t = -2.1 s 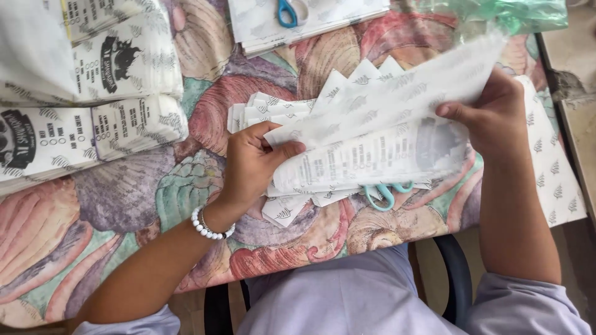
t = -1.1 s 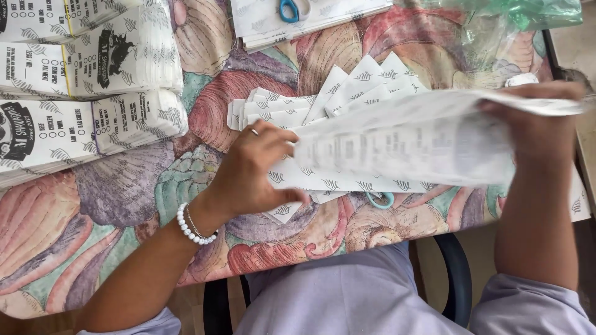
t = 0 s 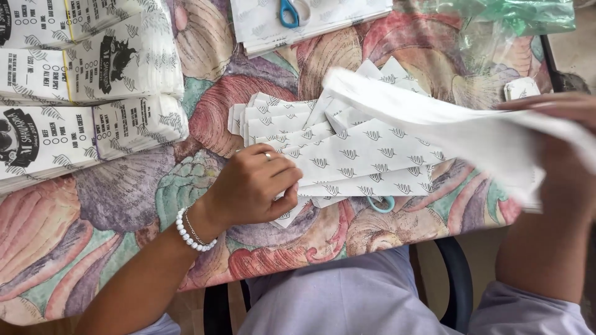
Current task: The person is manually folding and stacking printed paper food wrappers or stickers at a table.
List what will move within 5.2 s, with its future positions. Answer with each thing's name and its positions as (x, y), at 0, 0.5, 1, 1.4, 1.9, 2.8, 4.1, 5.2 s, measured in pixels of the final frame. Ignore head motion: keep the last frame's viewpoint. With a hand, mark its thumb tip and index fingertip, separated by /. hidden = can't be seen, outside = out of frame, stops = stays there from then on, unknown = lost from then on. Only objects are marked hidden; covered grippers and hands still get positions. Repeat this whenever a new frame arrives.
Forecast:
light teal scissors: (381, 203) (381, 203) (399, 203) (430, 213) (385, 154) (371, 191) stops
bunch of folded printed wrappers: (442, 126) (353, 159) (346, 160) (346, 160) (346, 160) hidden hidden hidden
left hand: (299, 186)/(297, 181) (316, 207)/(331, 160) (326, 194)/(319, 146) (326, 191)/(322, 155) (331, 184)/(342, 155) (352, 196)/(359, 123) (298, 200)/(295, 167) (296, 189)/(293, 155)
right hand: (570, 137)/(542, 127) (422, 210)/(433, 189) (378, 218)/(385, 219) (450, 232)/(450, 228) (384, 206)/(390, 204) (413, 180)/(414, 176) unknown

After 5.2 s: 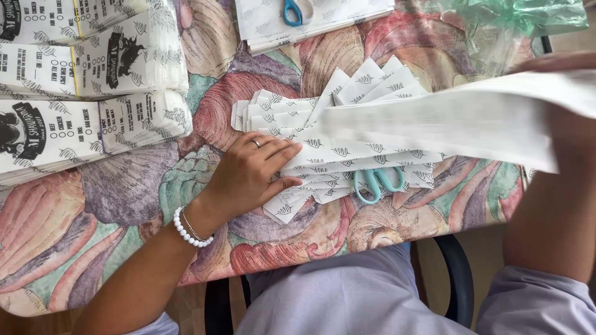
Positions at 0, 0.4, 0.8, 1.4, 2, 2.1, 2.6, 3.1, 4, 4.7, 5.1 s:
light teal scissors: (375, 181) (375, 181) (375, 181) (375, 181) (371, 179) (386, 174) (522, 170) (373, 189) stops
bunch of folded printed wrappers: hidden (377, 132) (374, 119) (360, 119) (356, 120) (356, 120) (356, 120) (356, 120) hidden hidden hidden
bunch of folded printed wrappers: hidden hidden hidden hidden hidden hidden hidden hidden (369, 156) (367, 134) (372, 126)
left hand: (302, 181)/(299, 147) (297, 172)/(268, 132) (305, 175)/(303, 137) (300, 162)/(293, 138) (300, 168)/(295, 147) (300, 168)/(294, 147) (304, 170)/(314, 150) (304, 170)/(316, 148) (334, 181)/(330, 117) (305, 144)/(298, 133) (300, 141)/(290, 133)

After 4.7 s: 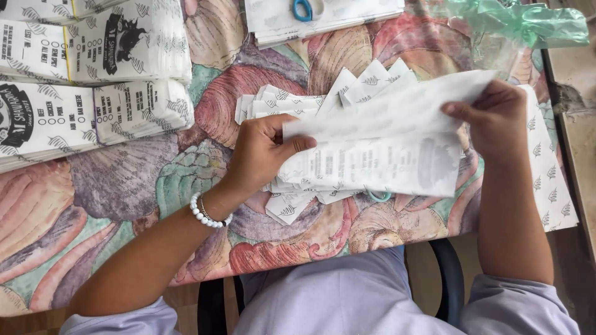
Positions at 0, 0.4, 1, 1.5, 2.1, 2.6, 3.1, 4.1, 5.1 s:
light teal scissors: (378, 195) (378, 195) (378, 195) (378, 195) (378, 195) (378, 195) (383, 189) (356, 150) (356, 150)
bunch of folded printed wrappers: (377, 138) (382, 129) (502, 132) (396, 141) (458, 139) (358, 148) (358, 148) hidden hidden
left hand: (316, 145)/(309, 133) (311, 142)/(300, 132) (284, 147)/(308, 152) (310, 172)/(317, 110) (312, 188)/(310, 163) (317, 189)/(334, 155) (316, 187)/(325, 157) (330, 174)/(341, 151) (286, 18)/(281, 1)
right hand: (442, 111)/(455, 96) (442, 113)/(455, 100) (586, 127)/(592, 99) (455, 132)/(448, 118) (540, 112)/(532, 106) (415, 195)/(420, 177) (382, 199)/(390, 195) (369, 187)/(378, 145) (306, 25)/(307, 19)

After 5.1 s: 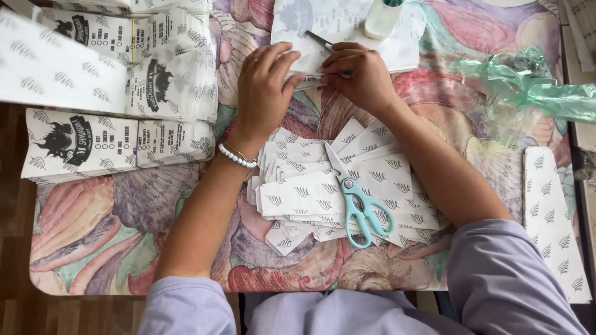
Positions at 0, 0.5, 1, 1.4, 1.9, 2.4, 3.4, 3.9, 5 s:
small blue-handled scissors: (326, 45) (326, 45) (326, 45) (332, 59) (338, 67) (335, 51) (349, 54) (357, 88) (357, 88)
sheaf of unfolded printed wrapper sheets: (345, 33) (339, 39) (339, 41) (334, 42) (325, 54) (324, 62) (246, 135) (360, 176) (317, 66)
left hand: (301, 74)/(297, 62) (301, 81)/(304, 88) (300, 72)/(299, 76) (306, 65)/(291, 60) (283, 60)/(267, 50) (286, 61)/(280, 66) (185, 148)/(186, 133) (281, 179)/(285, 161) (243, 61)/(225, 43)
right hand: (321, 77)/(322, 72) (333, 58)/(335, 44) (330, 66)/(334, 55) (330, 72)/(329, 58) (331, 66)/(328, 48) (336, 51)/(328, 50) (336, 56)/(339, 31) (414, 184)/(428, 141) (375, 145)/(383, 116)

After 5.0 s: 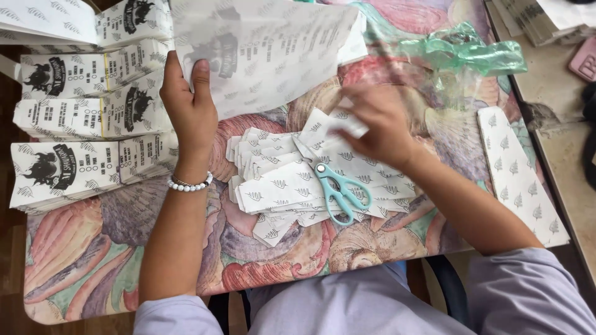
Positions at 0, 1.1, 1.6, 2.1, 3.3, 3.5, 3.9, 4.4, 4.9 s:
sheaf of unfolded printed wrapper sheets: (265, 51) (308, 112) (307, 92) (296, 94) (312, 101) (308, 95) (320, 101) stops
left hand: (201, 58)/(185, 48) (238, 93)/(238, 98) (226, 69)/(226, 74) (260, 83)/(253, 71) (264, 92)/(254, 88) (267, 100)/(258, 79) (263, 104)/(261, 81) (272, 118)/(262, 92) (266, 110)/(253, 87)
right hand: (334, 117)/(335, 89) (368, 107)/(412, 23) (374, 97)/(360, 79) (358, 73)/(362, 49) (354, 78)/(362, 64) (346, 94)/(366, 45) (352, 89)/(364, 67) (349, 85)/(364, 73) (351, 92)/(368, 84)

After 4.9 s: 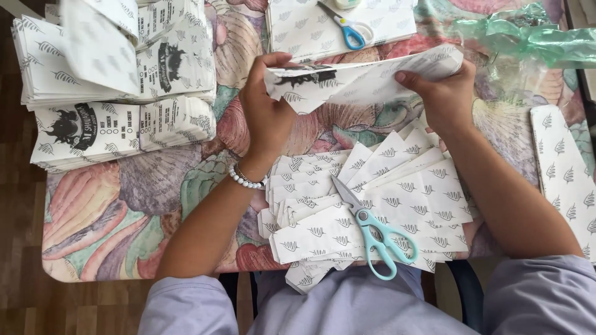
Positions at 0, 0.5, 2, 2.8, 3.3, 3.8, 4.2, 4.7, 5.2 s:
sheaf of unfolded printed wrapper sheets: (359, 80) (354, 73) (347, 103) (340, 108) (342, 107) (339, 110) (341, 110) (348, 109) (348, 110)
left hand: (301, 87)/(291, 60) (289, 68)/(263, 51) (297, 65)/(291, 71) (288, 69)/(281, 88) (291, 71)/(281, 87) (284, 65)/(278, 87) (286, 67)/(281, 87) (280, 64)/(278, 86) (280, 66)/(280, 88)
right hand: (395, 76)/(416, 68) (397, 74)/(410, 60) (359, 62)/(358, 53) (342, 52)/(342, 50) (344, 55)/(343, 54) (346, 58)/(344, 52) (346, 62)/(345, 55) (380, 62)/(379, 54) (379, 63)/(377, 58)

